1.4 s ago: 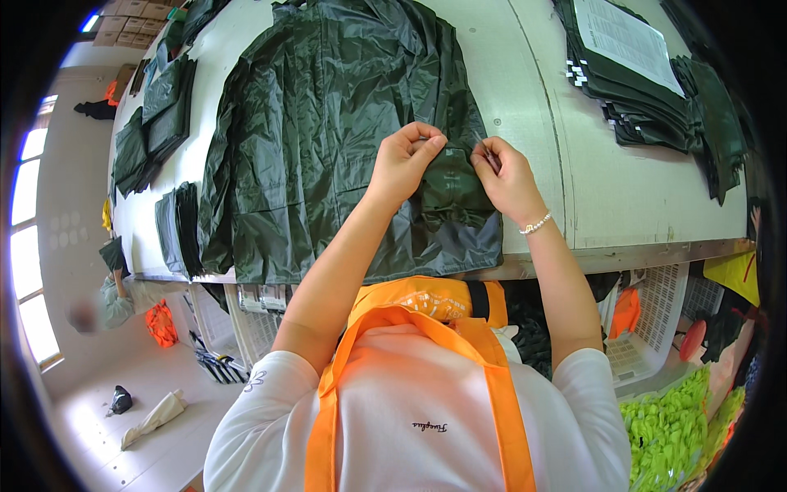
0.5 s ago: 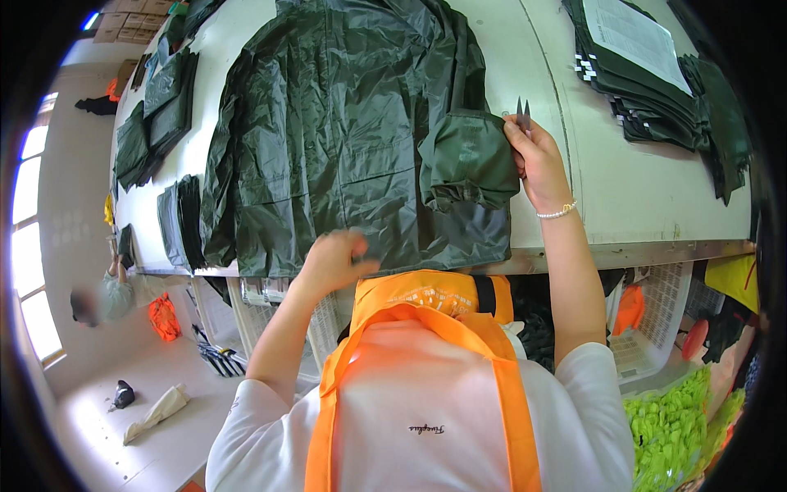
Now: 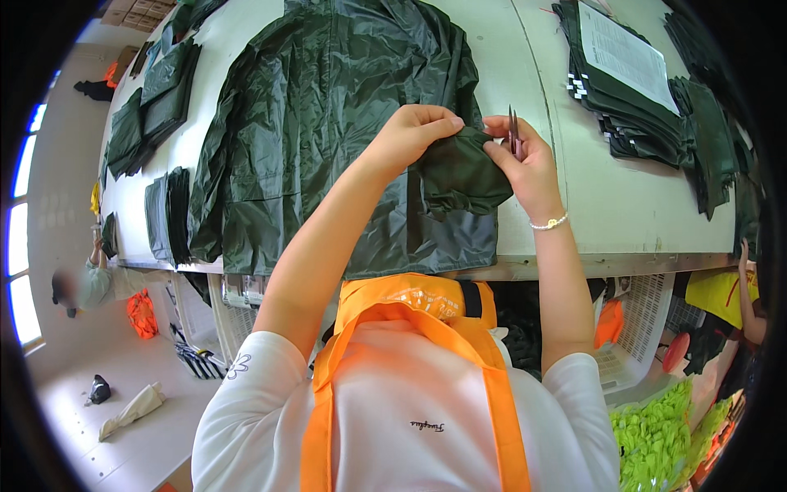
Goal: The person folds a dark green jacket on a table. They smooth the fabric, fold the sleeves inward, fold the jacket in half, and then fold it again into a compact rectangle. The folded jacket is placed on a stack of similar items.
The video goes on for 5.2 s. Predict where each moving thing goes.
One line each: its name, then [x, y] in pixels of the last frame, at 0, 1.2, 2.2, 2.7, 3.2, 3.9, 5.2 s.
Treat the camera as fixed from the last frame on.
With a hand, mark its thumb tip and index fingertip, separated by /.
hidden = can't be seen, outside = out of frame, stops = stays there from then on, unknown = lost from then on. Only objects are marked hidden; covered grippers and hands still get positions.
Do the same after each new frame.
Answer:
dark green jacket: [338, 133] [337, 132] [337, 131] [321, 140] [334, 137] [342, 138] [352, 130]
small thread snips: [514, 134] [501, 150] [521, 165] [529, 171] [539, 178] [545, 195] [612, 174]
left hand: [456, 125]/[461, 130] [469, 124]/[479, 127] [477, 127]/[490, 109] [408, 94]/[400, 79] [460, 146]/[441, 148] [469, 173]/[464, 169] [398, 207]/[392, 194]
right hand: [486, 144]/[485, 133] [493, 155]/[502, 142] [496, 173]/[504, 161] [439, 182]/[456, 172] [512, 178]/[528, 174] [537, 200]/[546, 193] [547, 134]/[559, 134]

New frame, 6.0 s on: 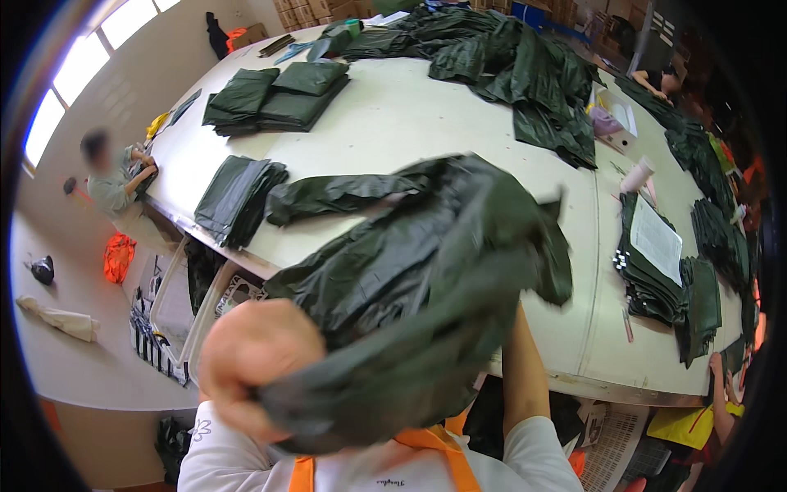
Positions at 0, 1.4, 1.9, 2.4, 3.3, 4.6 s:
dark green jacket: [424, 277] [395, 236] [403, 218] [417, 222] [404, 225] [415, 235]
left hand: [306, 415]/[312, 387] [315, 276]/[282, 253] [291, 159]/[283, 150] [357, 130]/[347, 136] [332, 191]/[321, 174] [283, 297]/[285, 305]
right hand: [503, 261]/[511, 246] [442, 207]/[446, 182] [526, 211]/[539, 201] [574, 201]/[579, 213] [512, 226]/[528, 211] [514, 383]/[524, 360]

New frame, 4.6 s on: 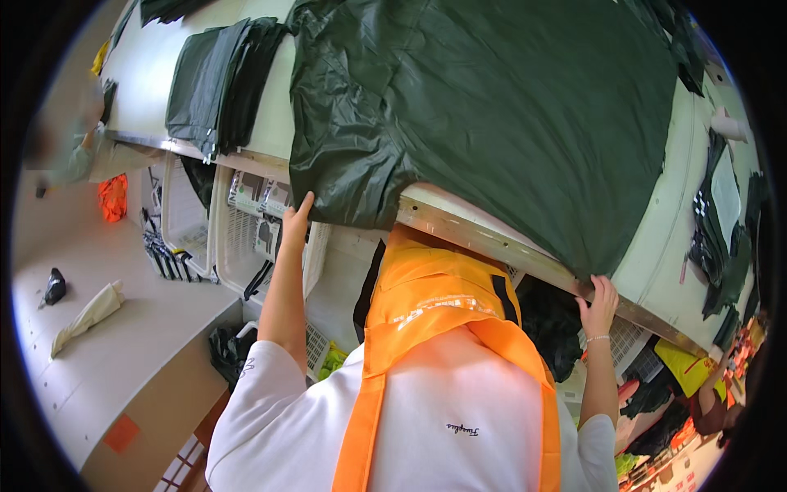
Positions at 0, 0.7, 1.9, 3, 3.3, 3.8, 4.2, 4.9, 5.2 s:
dark green jacket: [492, 105] [508, 70] [483, 96] [522, 90] [534, 93] [514, 85] [509, 78] [490, 76] [492, 67]
left hand: [310, 196]/[313, 201] [252, 35]/[273, 27] [305, 122]/[298, 121] [453, 105]/[455, 64] [407, 84]/[393, 55] [381, 72]/[373, 66] [442, 99]/[444, 56] [405, 108]/[402, 70] [386, 9]/outside
right hand: [582, 299]/[597, 279] [696, 202]/[690, 197] [529, 167]/[530, 158] [656, 191]/[652, 202] [653, 180]/[660, 167] [636, 150]/[642, 141] [646, 169]/[647, 177] [606, 178]/[616, 152] [625, 91]/[624, 60]

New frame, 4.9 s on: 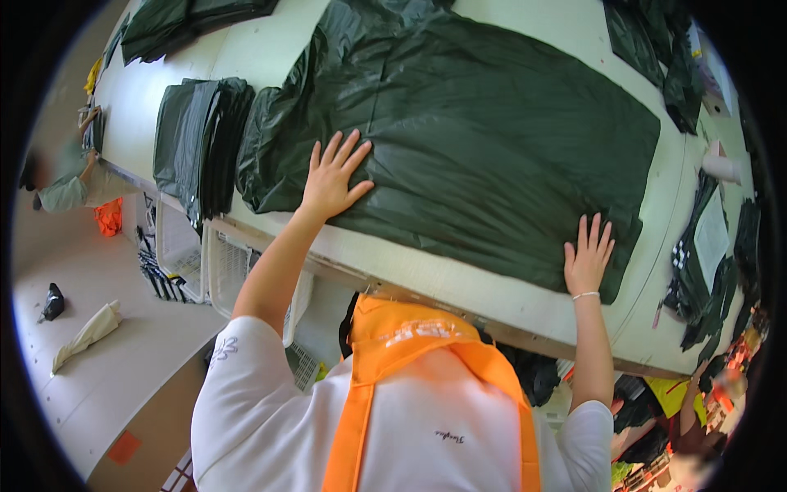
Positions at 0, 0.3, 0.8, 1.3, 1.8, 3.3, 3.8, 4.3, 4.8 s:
dark green jacket: [455, 145] [457, 138] [475, 137] [444, 190] [415, 200] [460, 206] [437, 190] [483, 210] [484, 199]
left hand: [369, 182]/[366, 143] [351, 69]/[317, 37] [335, 26]/[316, 18] [319, 217]/[308, 195] [355, 246]/[351, 229] [277, 141]/[287, 122] [311, 185]/[295, 179] [398, 170]/[381, 122] [366, 149]/[362, 107]
right hand: [573, 241]/[587, 216] [604, 148]/[607, 115] [634, 125]/[635, 105] [552, 282]/[567, 252] [419, 55]/[416, 47] [674, 261]/[663, 263] [565, 257]/[574, 225] [592, 257]/[607, 230] [624, 256]/[646, 256]

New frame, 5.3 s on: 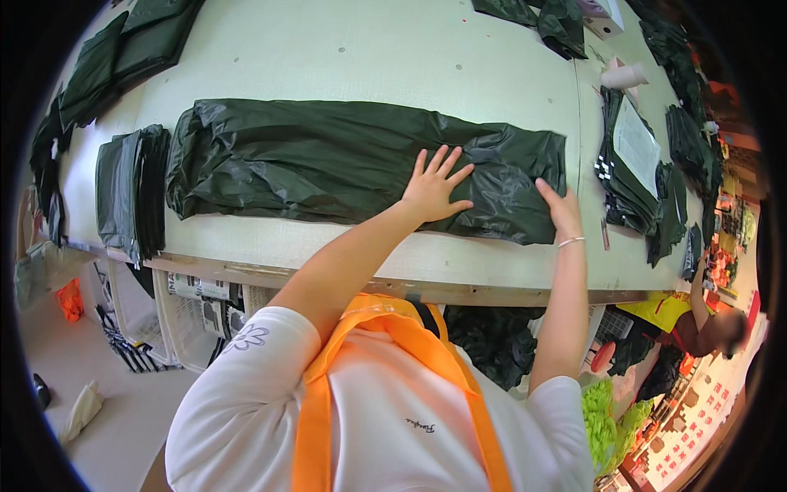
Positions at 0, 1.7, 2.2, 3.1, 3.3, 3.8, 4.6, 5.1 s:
dark green jacket: [363, 162] [293, 153] [246, 149] [263, 163] [250, 155] [236, 150] [216, 154] [205, 157]
flat folded green garment: hidden hidden [139, 9] [133, 56] [157, 60] [284, 157] [237, 142] [247, 161]
left hand: [468, 205]/[471, 165] [345, 135]/[347, 148] [295, 163]/[289, 118] [313, 186]/[318, 140] [308, 183]/[309, 135] [297, 173]/[303, 145] [202, 145]/[184, 135] [168, 169]/[170, 159]
right hand: [533, 183]/[540, 176] [385, 172]/[390, 139] [346, 173]/[350, 140] [193, 36]/[197, 35] [247, 63]/[252, 60] [421, 215]/[405, 196] [332, 182]/[328, 143] [340, 177]/[336, 139]

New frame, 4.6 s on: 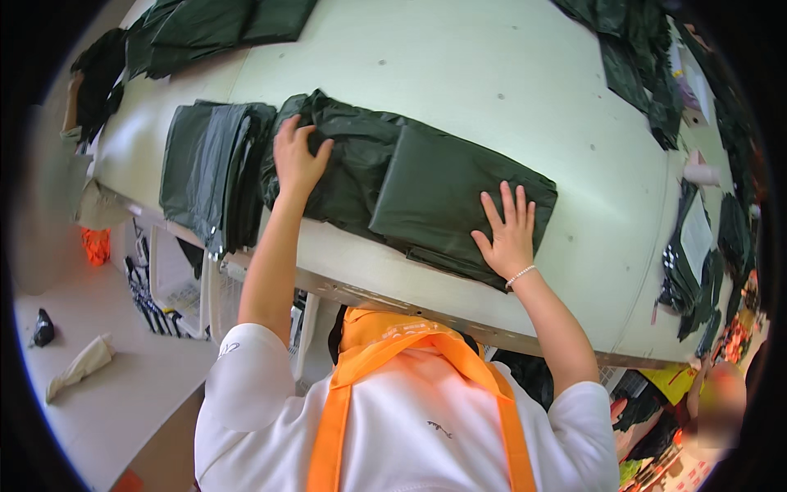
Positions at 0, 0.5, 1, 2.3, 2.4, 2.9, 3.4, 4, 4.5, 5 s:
dark green jacket: [350, 166] [341, 168] [460, 200] [463, 277] [469, 275] [462, 277] [470, 279] [462, 269] [452, 266] [379, 173]
flat folded green garment: [457, 203] [462, 227] hidden hidden hidden hidden hidden hidden hidden hidden
left hand: [325, 147]/[304, 129] [285, 166]/[285, 154] [455, 265]/[464, 260] [472, 290]/[460, 249] [479, 296]/[469, 259] [379, 296]/[358, 274] [454, 303]/[425, 270] [446, 308]/[409, 285] [437, 307]/[398, 278] [405, 238]/[408, 215]
right hand: [475, 232]/[482, 195] [482, 229]/[490, 194] [533, 214]/[532, 190] [479, 340]/[479, 316] [486, 328]/[489, 305] [473, 265]/[486, 236] [472, 308]/[480, 282] [494, 278]/[512, 254] [472, 292]/[525, 261] [355, 230]/[386, 179]

